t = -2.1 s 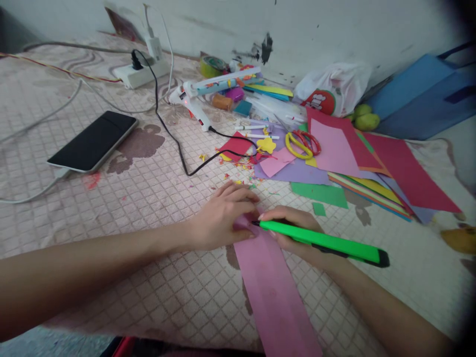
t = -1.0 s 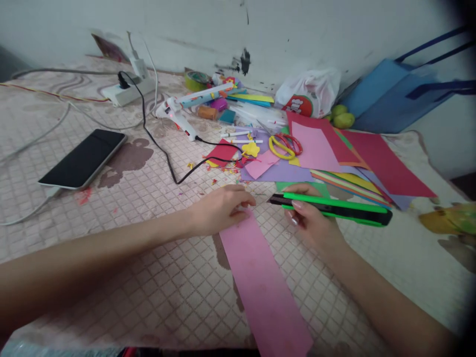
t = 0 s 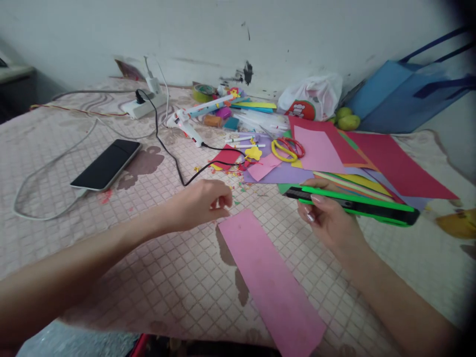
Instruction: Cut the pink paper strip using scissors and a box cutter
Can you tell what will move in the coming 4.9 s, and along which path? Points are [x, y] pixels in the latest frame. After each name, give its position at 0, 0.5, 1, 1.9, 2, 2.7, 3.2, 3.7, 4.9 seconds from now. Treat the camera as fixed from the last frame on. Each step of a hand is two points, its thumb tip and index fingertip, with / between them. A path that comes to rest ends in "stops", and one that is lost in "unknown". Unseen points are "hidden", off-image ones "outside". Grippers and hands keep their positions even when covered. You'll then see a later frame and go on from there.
green box cutter: [351, 204] [352, 205] [348, 204] [321, 222] [304, 223] [286, 231] [283, 231] stops
pink paper strip: [269, 280] [269, 280] [277, 286] [265, 265] stops
left hand: [228, 214]/[230, 210] [226, 190]/[233, 188] [250, 271]/[273, 275] [232, 229]/[239, 221] [231, 237]/[240, 224] [228, 243]/[239, 225] stops
right hand: [308, 195]/[306, 188] [310, 195]/[305, 189] [307, 195]/[301, 189] [274, 219]/[267, 213] [262, 225]/[254, 219] [247, 231]/[236, 226] stops

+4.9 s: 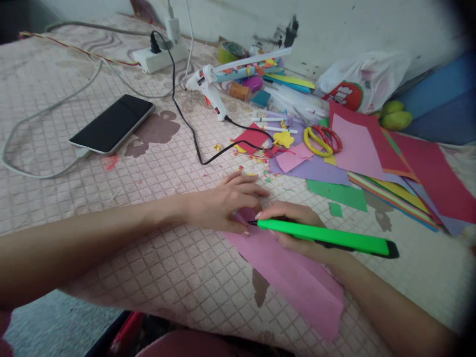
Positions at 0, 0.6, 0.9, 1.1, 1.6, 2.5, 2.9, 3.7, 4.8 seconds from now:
green box cutter: [324, 236] [323, 240] [323, 240] [324, 240] [324, 243] [326, 248] [330, 247] [401, 252] [351, 246]
pink paper strip: [287, 271] [287, 271] [287, 272] [287, 272] [287, 272] [287, 271] [287, 271] [285, 267] [274, 250]
left hand: [249, 235]/[262, 218] [248, 235]/[262, 217] [247, 231]/[262, 218] [248, 227]/[261, 219] [243, 223]/[259, 220] [243, 221]/[258, 219] [241, 221]/[260, 220] [250, 215]/[263, 210] [232, 208]/[236, 206]
right hand: [271, 229]/[260, 222] [269, 231]/[259, 222] [269, 231]/[259, 223] [269, 230]/[260, 223] [269, 231]/[260, 223] [270, 232]/[259, 224] [274, 227]/[263, 223] [309, 221]/[305, 212] [280, 238]/[272, 224]

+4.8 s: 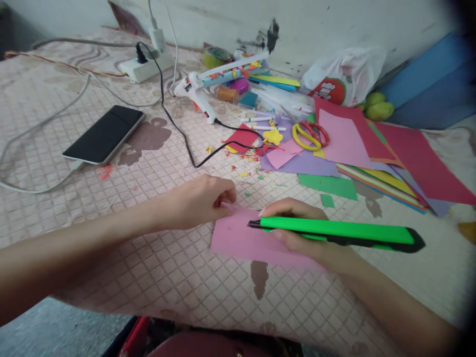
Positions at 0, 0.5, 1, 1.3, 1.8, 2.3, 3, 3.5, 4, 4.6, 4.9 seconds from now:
green box cutter: [336, 232] [306, 232] [300, 232] [298, 232] [297, 231] [304, 229] [298, 232] [296, 229] [296, 229] [299, 230] [299, 232]
left hand: [227, 208]/[231, 205] [225, 230]/[232, 216] [224, 231]/[233, 219] [224, 231]/[233, 219] [224, 232]/[234, 219] [224, 231]/[234, 218] [226, 230]/[233, 219] [227, 231]/[233, 218] [227, 227]/[232, 219] stops
right hand: [273, 232]/[264, 219] [252, 232]/[240, 223] [248, 231]/[237, 224] [249, 233]/[237, 224] [246, 234]/[236, 224] [251, 230]/[240, 222] [248, 234]/[237, 224] stops

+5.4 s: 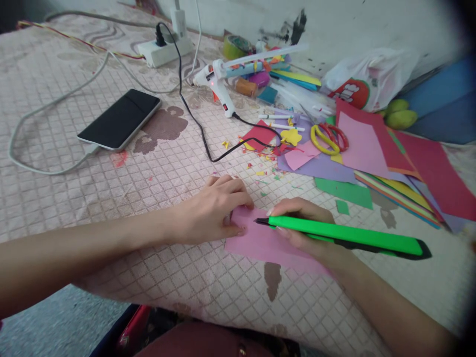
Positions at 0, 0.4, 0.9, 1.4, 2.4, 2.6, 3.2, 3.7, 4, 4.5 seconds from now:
green box cutter: [342, 235] [361, 233] [380, 242] [373, 249] [312, 200] [311, 202] [306, 198] stops
pink paper strip: [279, 245] [279, 243] [279, 237] [272, 206] [263, 219] stops
left hand: [243, 228]/[251, 212] [246, 219]/[250, 208] [240, 202]/[251, 200] [237, 208]/[244, 207] [238, 229]/[247, 211] [238, 229]/[246, 211] [238, 230]/[246, 210] [241, 229]/[246, 210] stops
right hand: [278, 223]/[272, 218] [288, 217]/[285, 211] [295, 222]/[291, 213] [287, 223]/[284, 215] [262, 219]/[250, 212] stops

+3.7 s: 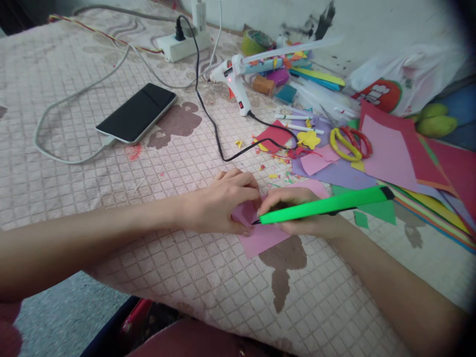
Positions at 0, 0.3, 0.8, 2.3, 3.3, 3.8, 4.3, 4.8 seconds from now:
green box cutter: [324, 206] [323, 207] [323, 208] [341, 236] [335, 229] [337, 228] [335, 228] [349, 244]
pink paper strip: [274, 227] [275, 227] [275, 227] [276, 213] stops
right hand: [273, 224]/[260, 219] [272, 225]/[260, 218] [273, 226]/[261, 218] [275, 230]/[264, 222] [273, 231]/[262, 222] [275, 229]/[264, 220] [274, 231]/[262, 221] [279, 232]/[267, 224]

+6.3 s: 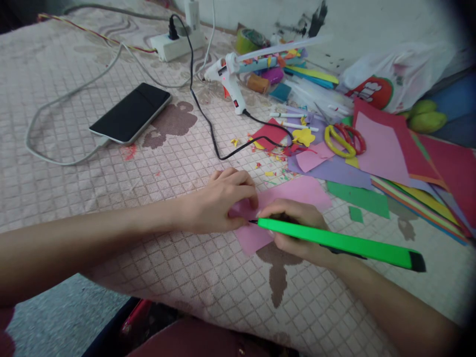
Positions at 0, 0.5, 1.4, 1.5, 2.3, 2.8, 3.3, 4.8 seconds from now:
green box cutter: [336, 241] [336, 240] [336, 240] [337, 240] [337, 241] [338, 241] [334, 240] [409, 231]
left hand: [245, 218]/[254, 212] [245, 219]/[254, 212] [243, 215]/[253, 212] [244, 216]/[253, 212] [245, 218]/[254, 213] [244, 216]/[253, 212] [243, 215]/[254, 213] [246, 212]/[271, 212]
right hand: [271, 232]/[260, 221] [270, 230]/[260, 221] [271, 229]/[260, 221] [271, 229]/[260, 221] [271, 230]/[261, 222] [272, 229]/[261, 221] [271, 230]/[260, 221] [337, 200]/[335, 191]

